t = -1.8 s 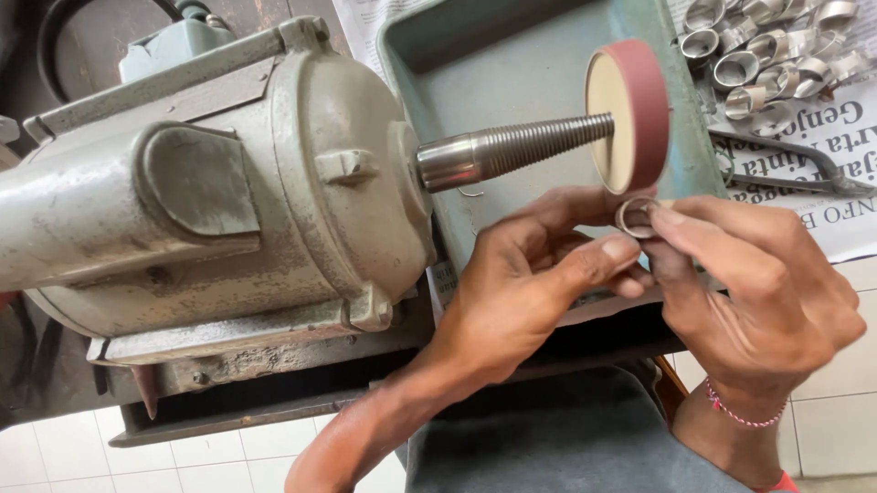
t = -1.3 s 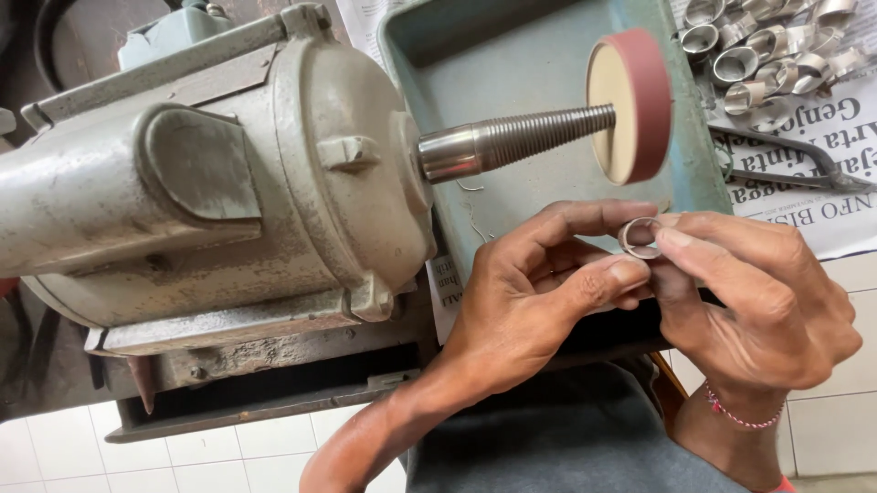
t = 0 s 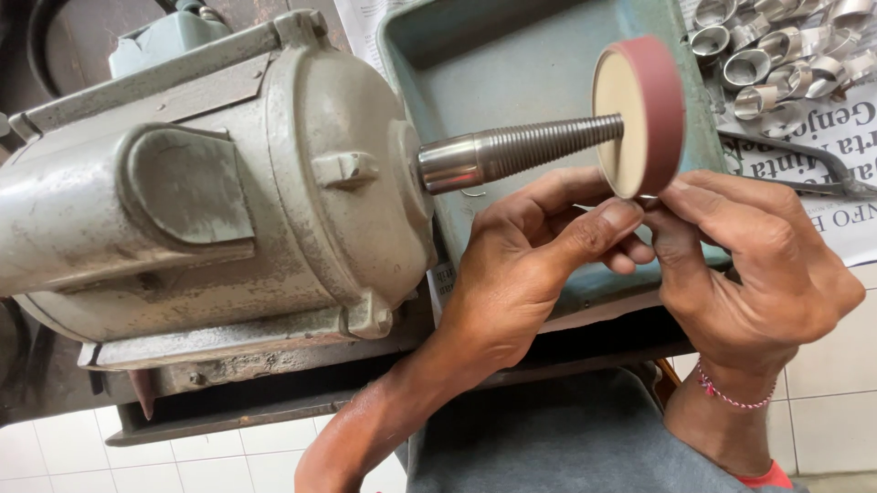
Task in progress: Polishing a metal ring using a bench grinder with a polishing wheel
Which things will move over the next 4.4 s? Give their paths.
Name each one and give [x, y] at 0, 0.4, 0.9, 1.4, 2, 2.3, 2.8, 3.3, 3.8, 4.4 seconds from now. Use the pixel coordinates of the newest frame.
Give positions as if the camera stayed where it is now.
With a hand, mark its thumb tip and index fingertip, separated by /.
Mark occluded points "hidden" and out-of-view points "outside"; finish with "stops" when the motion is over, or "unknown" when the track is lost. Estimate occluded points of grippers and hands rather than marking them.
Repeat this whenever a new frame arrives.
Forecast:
left hand: [626, 211]/[641, 183] [623, 199]/[646, 175] [622, 225]/[631, 192] [618, 223]/[629, 199] [616, 203]/[636, 189] [615, 196]/[636, 182] [616, 218]/[627, 183] [615, 227]/[625, 200] [615, 211]/[635, 191] [617, 201]/[640, 183]
right hand: [670, 182]/[682, 193] [658, 179]/[676, 188] [655, 199]/[669, 200] [654, 204]/[667, 201] [650, 184]/[670, 192] [646, 175]/[664, 185] [655, 205]/[670, 197] [658, 214]/[672, 199] [661, 190]/[669, 198] [654, 181]/[668, 186]

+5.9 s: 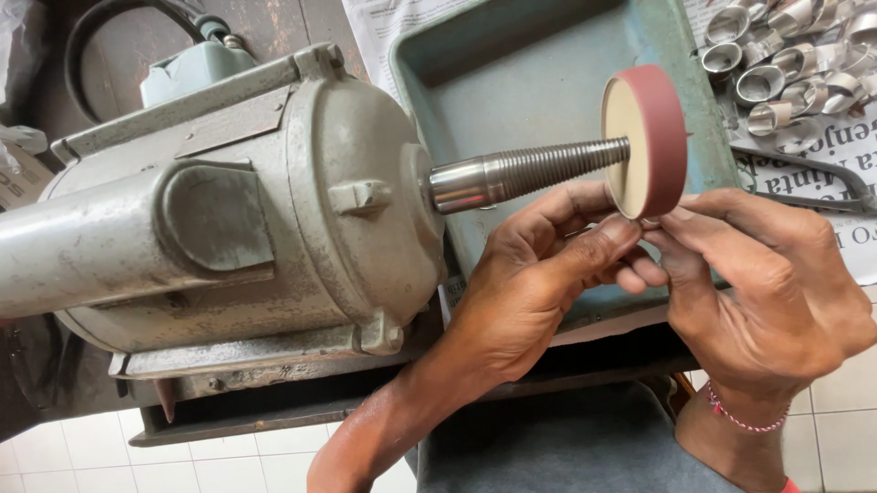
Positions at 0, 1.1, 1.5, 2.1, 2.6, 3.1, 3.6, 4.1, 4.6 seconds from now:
silver metal ring: [650, 222] [649, 226] [666, 254] [668, 257] [652, 224] [649, 219] hidden hidden hidden
left hand: [627, 228]/[649, 206] [636, 235]/[651, 207] [657, 289]/[653, 237] [656, 289]/[668, 233] [647, 254]/[643, 215] [646, 238]/[649, 209] [650, 228]/[658, 203] [645, 224]/[650, 193] [646, 229]/[654, 201]
right hand: [670, 210]/[678, 216] [667, 226]/[668, 217] [697, 282]/[691, 268] [693, 276]/[696, 273] [695, 224]/[680, 224] [688, 213]/[678, 211] [678, 203]/[675, 202] [670, 199]/[670, 198] [674, 198]/[668, 205]

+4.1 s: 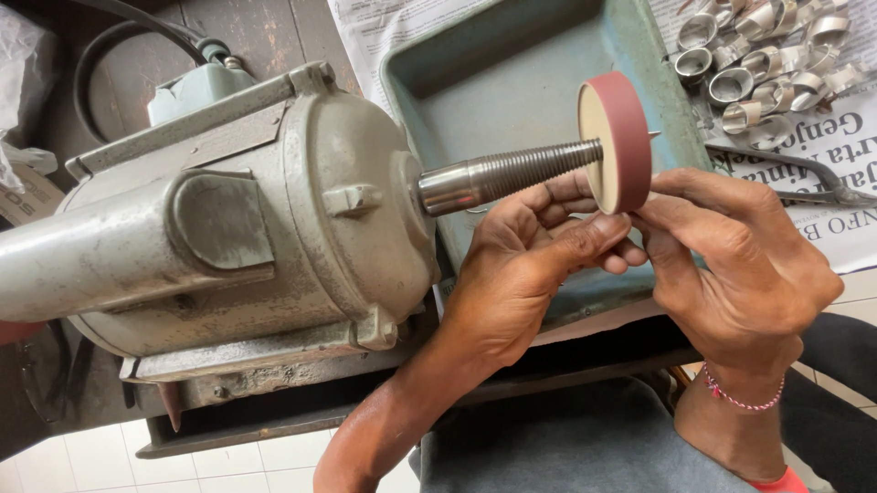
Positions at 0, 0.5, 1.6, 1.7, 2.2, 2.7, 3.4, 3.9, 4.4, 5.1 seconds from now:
silver metal ring: hidden hidden hidden hidden hidden [626, 224] [629, 221] [625, 217] [645, 250] [675, 297]
left hand: [623, 223]/[628, 194] [623, 228]/[632, 201] [625, 229]/[633, 200] [627, 227]/[632, 201] [622, 226]/[627, 194] [628, 248]/[618, 210] [632, 245]/[630, 211] [629, 236]/[631, 206] [621, 222]/[630, 192] [662, 334]/[676, 267]
right hand: [647, 199]/[647, 197] [652, 198]/[646, 205] [657, 194]/[648, 207] [654, 197]/[647, 201] [647, 198]/[642, 202] [658, 214]/[646, 224] [673, 213]/[653, 220] [654, 204]/[642, 211] [640, 188]/[640, 196] [700, 298]/[696, 309]

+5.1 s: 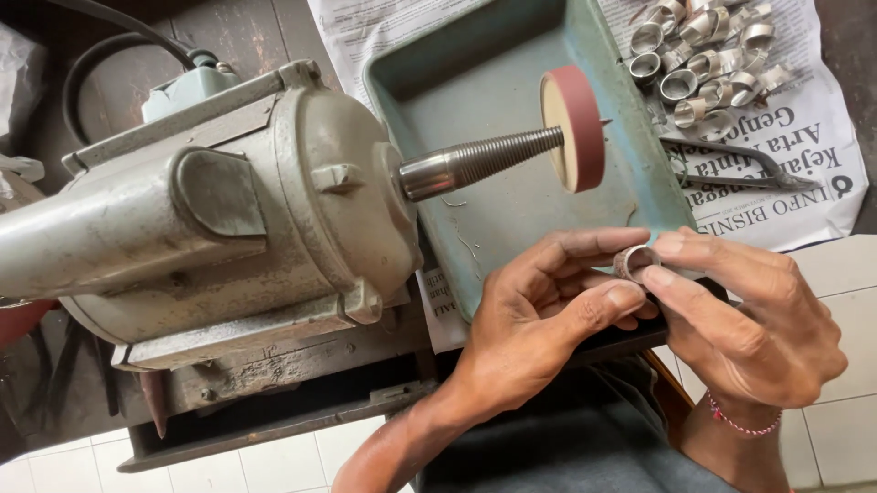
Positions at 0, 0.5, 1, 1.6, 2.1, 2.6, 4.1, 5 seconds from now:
silver metal ring: [637, 264] [610, 238] [591, 200] [587, 194] [593, 195] [600, 248] [597, 192] hidden
left hand: [627, 296]/[638, 239] [607, 272]/[599, 225] [591, 221]/[589, 190] [584, 203]/[585, 173] [596, 218]/[601, 188] [600, 280]/[595, 227] [589, 212]/[593, 181] [582, 197]/[592, 172]
right hand: [659, 264]/[656, 273] [632, 249]/[633, 246] [622, 193]/[613, 196] [607, 176]/[602, 181] [617, 184]/[610, 193] [630, 257]/[638, 256] [622, 188]/[614, 185] [605, 174]/[608, 173]

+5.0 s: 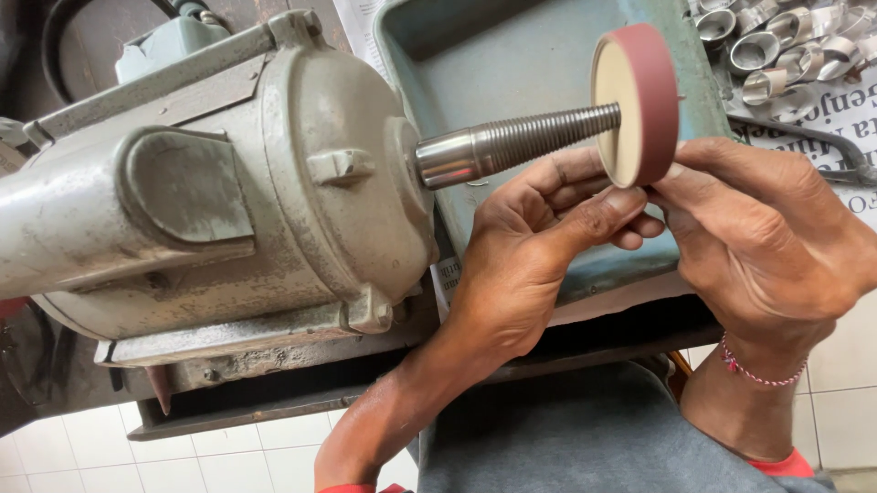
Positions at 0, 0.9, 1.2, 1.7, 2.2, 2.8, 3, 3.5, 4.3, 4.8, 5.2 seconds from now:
silver metal ring: hidden [640, 200] [642, 201] [643, 192] [643, 192] [643, 196] [654, 217] [653, 212] [649, 192] stops
left hand: [634, 196]/[645, 163] [633, 223]/[628, 187] [630, 225]/[629, 189] [637, 211]/[644, 184] [629, 204]/[640, 168] [642, 219]/[650, 176] [644, 253]/[653, 206] [643, 249]/[635, 202] [642, 206]/[648, 172] [635, 194]/[643, 149] [636, 213]/[657, 181]
right hand: [661, 166]/[666, 166] [670, 197]/[669, 201] [668, 193]/[659, 200] [678, 183]/[669, 182] [666, 167]/[661, 174] [676, 194]/[667, 190] [695, 249]/[680, 227] [699, 216]/[676, 221] [680, 175]/[671, 175] [663, 154]/[658, 161] [668, 178]/[674, 183]

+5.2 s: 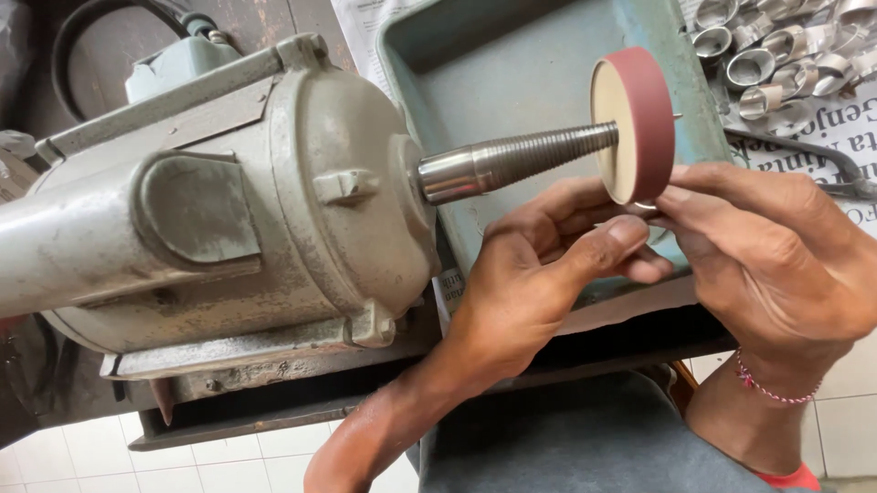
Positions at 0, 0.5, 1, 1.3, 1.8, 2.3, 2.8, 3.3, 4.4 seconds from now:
silver metal ring: [644, 207] [643, 216] [643, 211] [645, 208] [651, 225] [657, 243] [655, 220] [652, 213] hidden
left hand: [633, 226]/[654, 193] [635, 236]/[635, 203] [637, 227]/[637, 202] [636, 220]/[641, 194] [617, 203]/[623, 166] [646, 280]/[646, 227] [644, 247]/[636, 212] [645, 235]/[647, 202] [637, 205]/[650, 176]
right hand: [665, 191]/[671, 196] [692, 207]/[670, 209] [685, 200]/[675, 196] [676, 194]/[676, 192] [651, 166]/[658, 171] [692, 251]/[684, 249] [690, 225]/[680, 218] [696, 209]/[684, 206] [655, 169]/[669, 175]

